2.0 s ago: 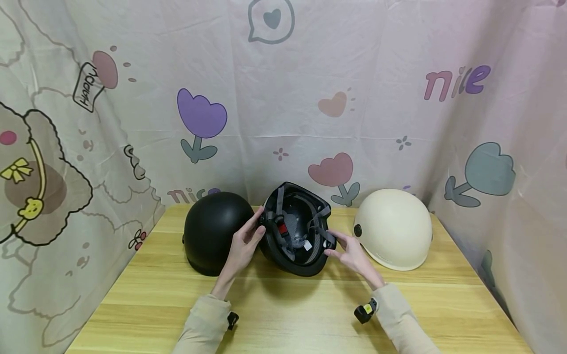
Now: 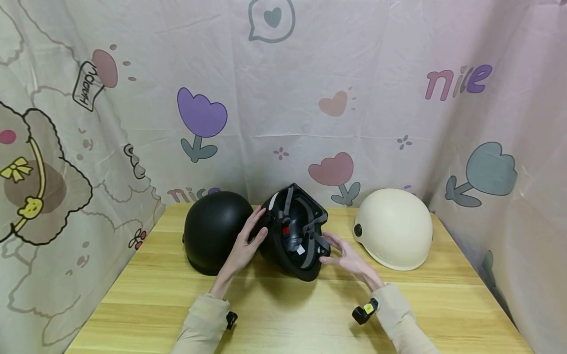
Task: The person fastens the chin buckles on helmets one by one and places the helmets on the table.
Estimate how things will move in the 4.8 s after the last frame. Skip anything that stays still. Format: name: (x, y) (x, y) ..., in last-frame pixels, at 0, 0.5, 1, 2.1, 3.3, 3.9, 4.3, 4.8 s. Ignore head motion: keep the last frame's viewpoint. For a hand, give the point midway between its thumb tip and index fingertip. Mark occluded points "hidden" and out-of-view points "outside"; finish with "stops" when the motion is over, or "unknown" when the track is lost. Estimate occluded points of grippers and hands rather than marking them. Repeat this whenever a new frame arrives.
right hand: (317, 247) (315, 248) (316, 249) (310, 233) (284, 219) (284, 219) (285, 218) (291, 215)

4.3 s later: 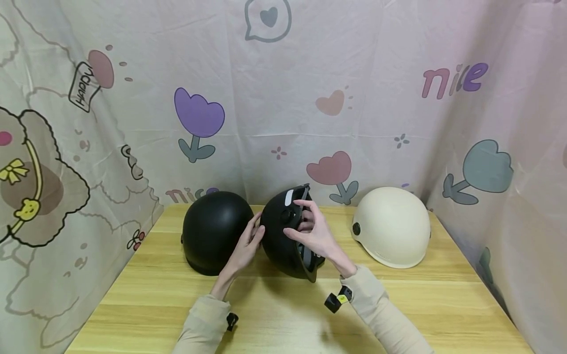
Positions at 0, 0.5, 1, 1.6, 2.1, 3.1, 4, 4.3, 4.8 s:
black helmet: (292, 231) (287, 230) (283, 230) (281, 229) (282, 227) (286, 226) (289, 225) (289, 225) (294, 225)
left hand: (256, 221) (252, 218) (250, 217) (247, 214) (246, 212) (252, 211) (254, 213) (252, 216) (251, 227)
right hand: (283, 217) (289, 214) (291, 213) (294, 212) (298, 211) (304, 207) (308, 207) (308, 206) (315, 207)

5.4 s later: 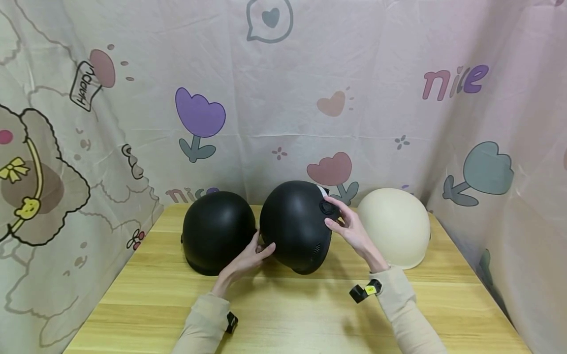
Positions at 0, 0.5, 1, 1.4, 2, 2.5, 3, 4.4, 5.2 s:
right hand: (321, 210) (326, 210) (329, 211) (331, 213) (330, 217) (325, 225) (323, 231) (321, 234) (322, 236)

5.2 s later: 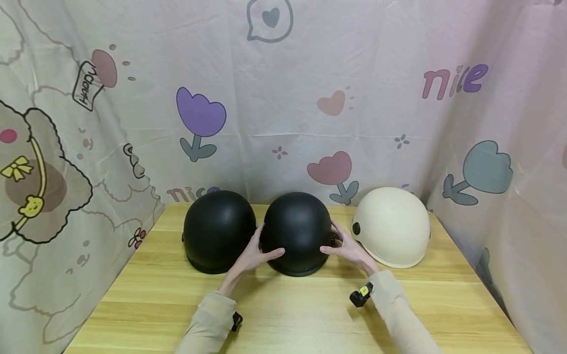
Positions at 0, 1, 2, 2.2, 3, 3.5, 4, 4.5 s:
left hand: (266, 237) (274, 224) (337, 216) (345, 218) (353, 230) (352, 229) (347, 229) (346, 232)
right hand: (322, 234) (344, 227) (403, 219) (404, 217) (402, 213) (397, 214) stops

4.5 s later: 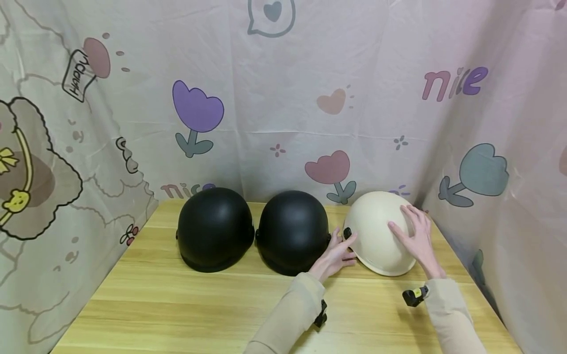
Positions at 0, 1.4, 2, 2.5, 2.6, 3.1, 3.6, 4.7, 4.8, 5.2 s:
left hand: (343, 232) (351, 239) (346, 231) (344, 229) (344, 228) (344, 225) (343, 221) (342, 210) (343, 209) (345, 205)
right hand: (394, 217) (403, 219) (405, 219) (406, 218) (405, 218) stops

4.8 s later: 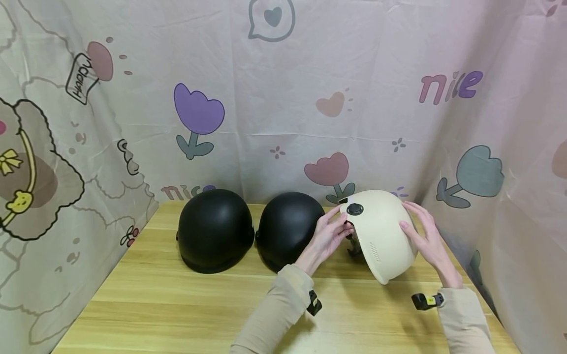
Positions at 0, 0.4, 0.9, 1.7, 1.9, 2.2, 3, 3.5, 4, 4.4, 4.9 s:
left hand: (342, 210) (345, 205) (348, 202) (357, 200) (359, 200) (358, 200) (355, 202) (356, 204) (349, 203) (345, 204) (343, 209)
right hand: (400, 215) (402, 215) (401, 216) (399, 215) (398, 215) (395, 214) (391, 212) (387, 213) (385, 214) (388, 215) (393, 218)

